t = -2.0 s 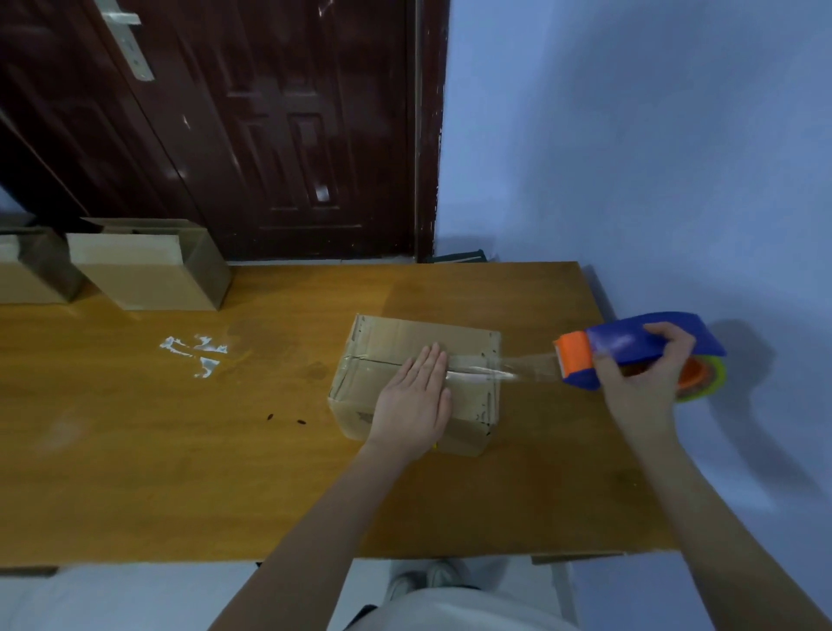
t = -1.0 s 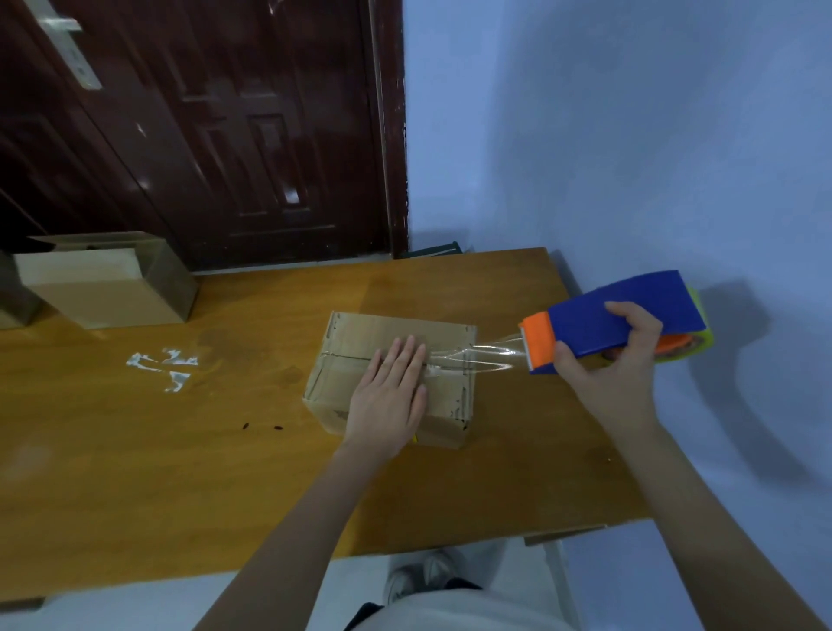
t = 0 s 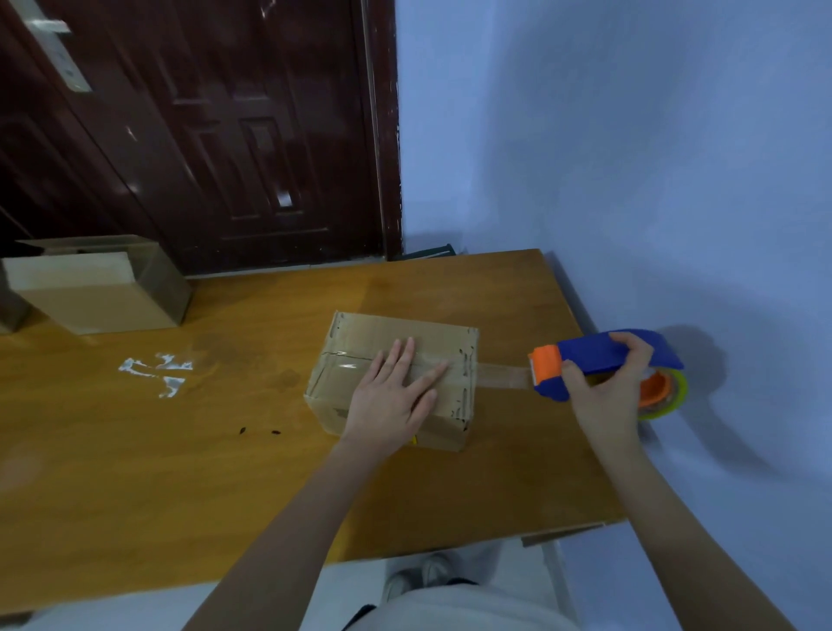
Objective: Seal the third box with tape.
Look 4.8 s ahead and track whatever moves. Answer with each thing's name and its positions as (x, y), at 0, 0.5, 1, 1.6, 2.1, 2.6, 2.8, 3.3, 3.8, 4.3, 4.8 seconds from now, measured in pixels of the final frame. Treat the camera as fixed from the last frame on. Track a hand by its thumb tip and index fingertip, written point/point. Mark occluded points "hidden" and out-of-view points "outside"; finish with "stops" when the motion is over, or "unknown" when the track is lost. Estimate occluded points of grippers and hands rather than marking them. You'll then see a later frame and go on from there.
closed brown cardboard box: (394, 376) (389, 375) (376, 378) (376, 378) (376, 381) (365, 383) (364, 380) (365, 380) (362, 379) (360, 380) (355, 379)
blue and orange tape dispenser with yellow roll: (610, 370) (559, 375) (521, 362) (522, 365) (522, 361) (524, 362) (528, 365) (543, 387) (556, 393) (563, 400) (555, 400)
left hand: (436, 387)/(445, 353) (432, 385)/(432, 348) (441, 382)/(437, 342) (473, 393)/(468, 351) (470, 396)/(467, 355) (463, 392)/(456, 370) (462, 390)/(457, 371) (470, 378)/(462, 357) (454, 399)/(445, 376) (455, 413)/(456, 389) (464, 408)/(471, 393)
right hand: (566, 362)/(607, 334) (513, 375)/(541, 346) (476, 370)/(499, 337) (479, 369)/(500, 339) (473, 367)/(496, 337) (473, 356)/(498, 322) (483, 351)/(512, 316) (512, 350)/(544, 329) (526, 356)/(559, 339) (534, 359)/(567, 346) (532, 361)/(575, 355)

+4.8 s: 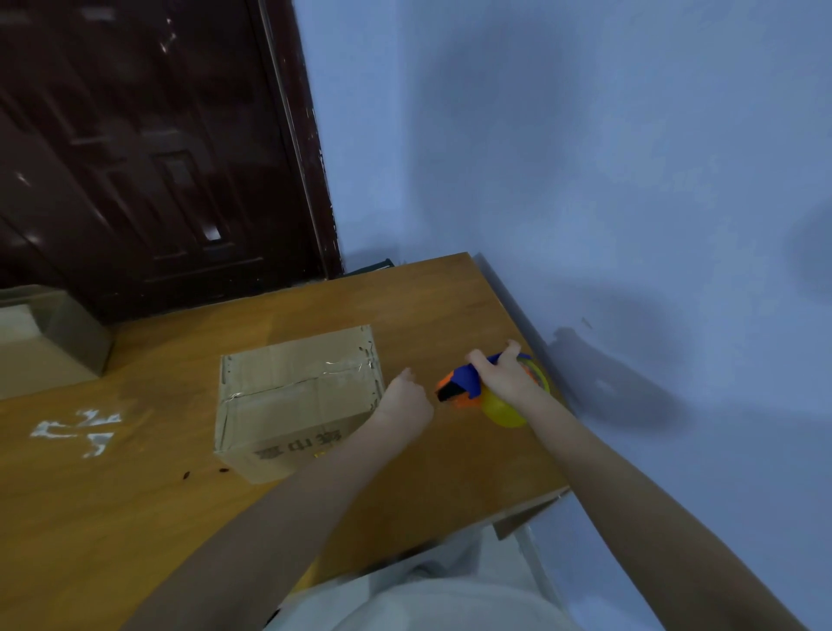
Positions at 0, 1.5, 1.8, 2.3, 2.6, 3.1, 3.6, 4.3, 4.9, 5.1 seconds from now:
closed brown cardboard box: (300, 401) (300, 401) (300, 401) (310, 398) (314, 398) (310, 400) (330, 387) (340, 358) stops
blue and orange tape dispenser with yellow roll: (495, 386) (475, 411) (477, 408) (471, 405) stops
left hand: (413, 409)/(418, 394) (479, 398)/(472, 408) (467, 375)/(450, 390) (247, 361)/(226, 350) (245, 378)/(217, 365) (250, 363)/(223, 342) (262, 367)/(243, 367) (322, 393)/(301, 396) (349, 384)/(329, 355) (460, 442)/(458, 412)
right hand: (468, 354)/(508, 343) (481, 400)/(479, 383) (478, 387)/(478, 379) (382, 353)/(392, 338) (368, 351)/(373, 349) (392, 384)/(413, 388) (319, 407)/(368, 398) (363, 370)/(382, 337) (475, 417)/(502, 365) (484, 457)/(502, 402)

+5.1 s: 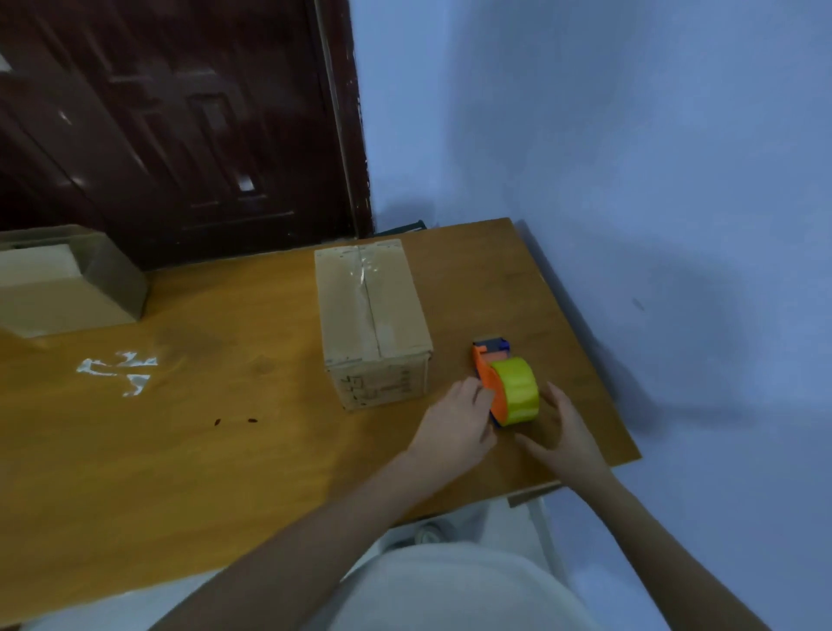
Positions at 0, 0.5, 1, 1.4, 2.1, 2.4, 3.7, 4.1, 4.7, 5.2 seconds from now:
blue and orange tape dispenser with yellow roll: (506, 383) (506, 385) (509, 380) (507, 381) (518, 372) (503, 352) (425, 329) (411, 321) (405, 331) (420, 323)
left hand: (491, 419)/(491, 388) (495, 425)/(490, 408) (478, 424)/(495, 386) (482, 422)/(497, 378) (525, 333)/(524, 342) (525, 277)/(520, 302) (354, 342)/(366, 370) (343, 343)/(345, 357) (320, 343)/(324, 372) (299, 343)/(300, 366)
right hand: (513, 435)/(538, 381) (519, 431)/(520, 416) (517, 404)/(514, 391) (507, 417)/(506, 400) (516, 383)/(536, 328) (486, 381)/(498, 323) (401, 330)/(425, 300) (385, 324)/(414, 296) (388, 325)/(418, 299) (415, 305)/(446, 287)

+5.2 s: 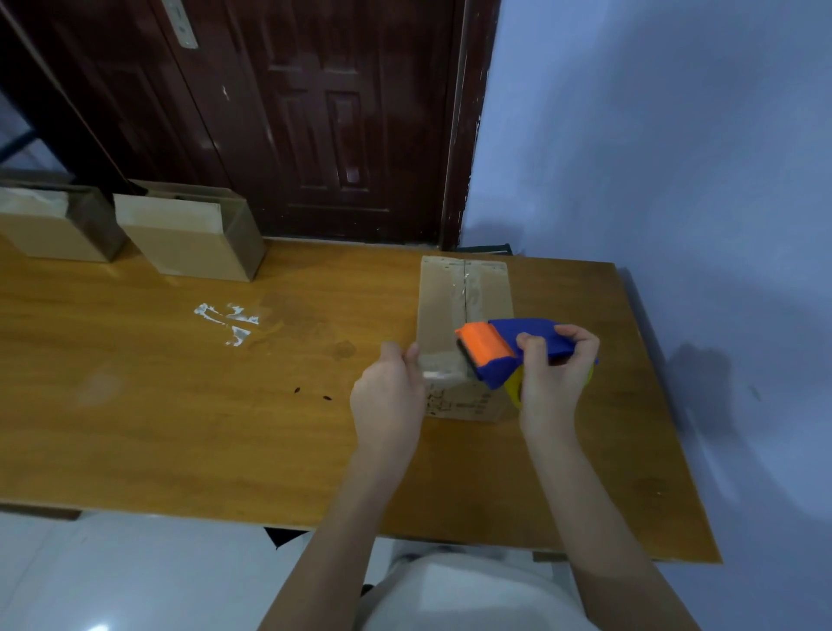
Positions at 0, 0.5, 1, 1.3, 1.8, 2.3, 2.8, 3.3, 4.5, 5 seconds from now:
blue and orange tape dispenser with yellow roll: (525, 354) (549, 356) (541, 350) (530, 352) (525, 347) (527, 347) (535, 357) (553, 366) (593, 383) (586, 382)
left hand: (404, 342)/(399, 364) (394, 346)/(385, 370) (397, 345)/(387, 361) (401, 353)/(390, 367) (408, 359)/(407, 370) (414, 372)/(401, 355) (459, 413)/(453, 368) (439, 418)/(451, 372) (448, 409)/(467, 370) (484, 411)/(485, 359)
right hand: (525, 335)/(560, 325) (497, 364)/(535, 332) (486, 357)/(514, 327) (476, 365)/(495, 334) (472, 363)/(487, 332) (473, 362)/(491, 330) (488, 362)/(519, 340) (520, 360)/(559, 342) (552, 380)/(580, 361) (542, 377)/(571, 359)

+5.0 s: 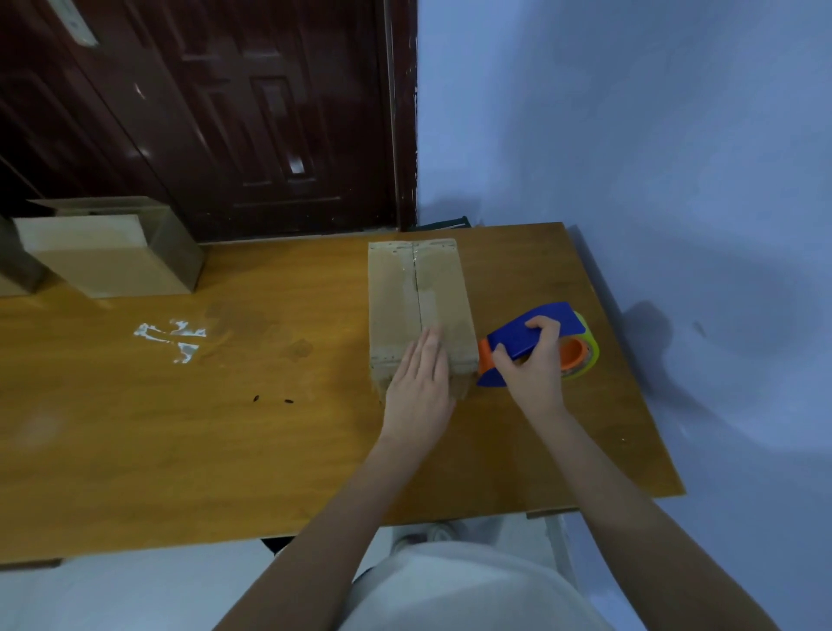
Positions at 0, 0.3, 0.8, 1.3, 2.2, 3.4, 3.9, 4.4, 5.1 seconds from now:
blue and orange tape dispenser with yellow roll: (538, 345) (537, 346) (530, 348) (544, 370) (547, 378) (537, 401) stops
left hand: (443, 389)/(436, 338) (460, 379)/(451, 334) (457, 372)/(465, 327) (467, 383)/(464, 337) (549, 401)/(541, 389) (482, 385)/(500, 380) (346, 371)/(350, 363) (372, 379)/(366, 375) (376, 378)/(372, 380)
right hand: (497, 347)/(521, 324) (496, 346)/(523, 322) (482, 354)/(498, 330) (518, 350)/(535, 330) (579, 345)/(555, 356) (551, 367)/(548, 353) (475, 359)/(473, 344) (477, 368)/(475, 351) (472, 370)/(469, 358)

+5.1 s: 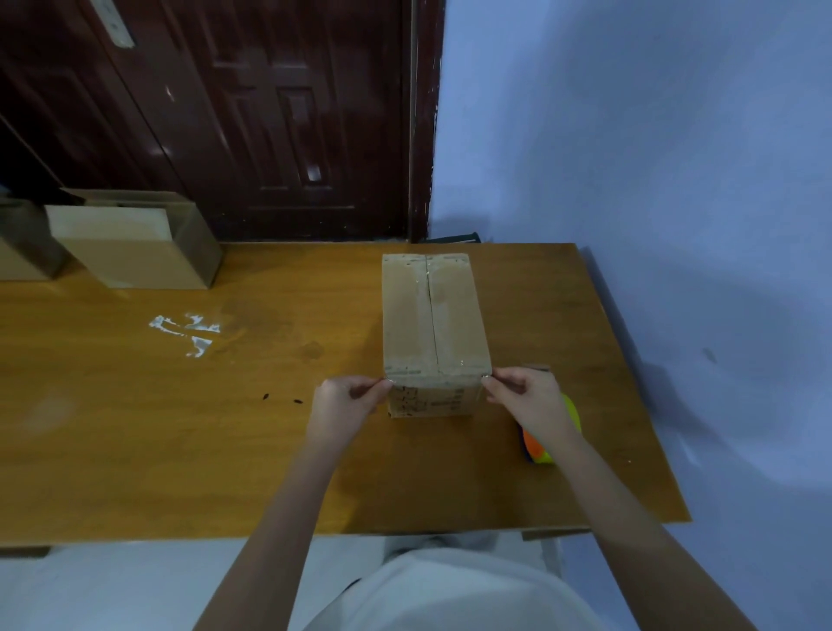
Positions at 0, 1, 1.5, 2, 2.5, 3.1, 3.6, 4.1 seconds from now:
closed brown cardboard box: (434, 332) (432, 335) (432, 333) (433, 332) (433, 332) (437, 329) (430, 331) (416, 328)
left hand: (389, 383)/(384, 385) (400, 382)/(389, 361) (418, 383)/(396, 351) (386, 384)/(397, 343) (394, 386)/(401, 343) (438, 380)/(405, 359) (438, 362)/(408, 344) (390, 275)/(375, 259)
right hand: (484, 381)/(482, 370) (477, 376)/(467, 361) (445, 385)/(464, 364) (488, 378)/(464, 354) (475, 381)/(462, 356) (438, 262)/(435, 237) (435, 272)/(451, 257) (450, 361)/(457, 349)

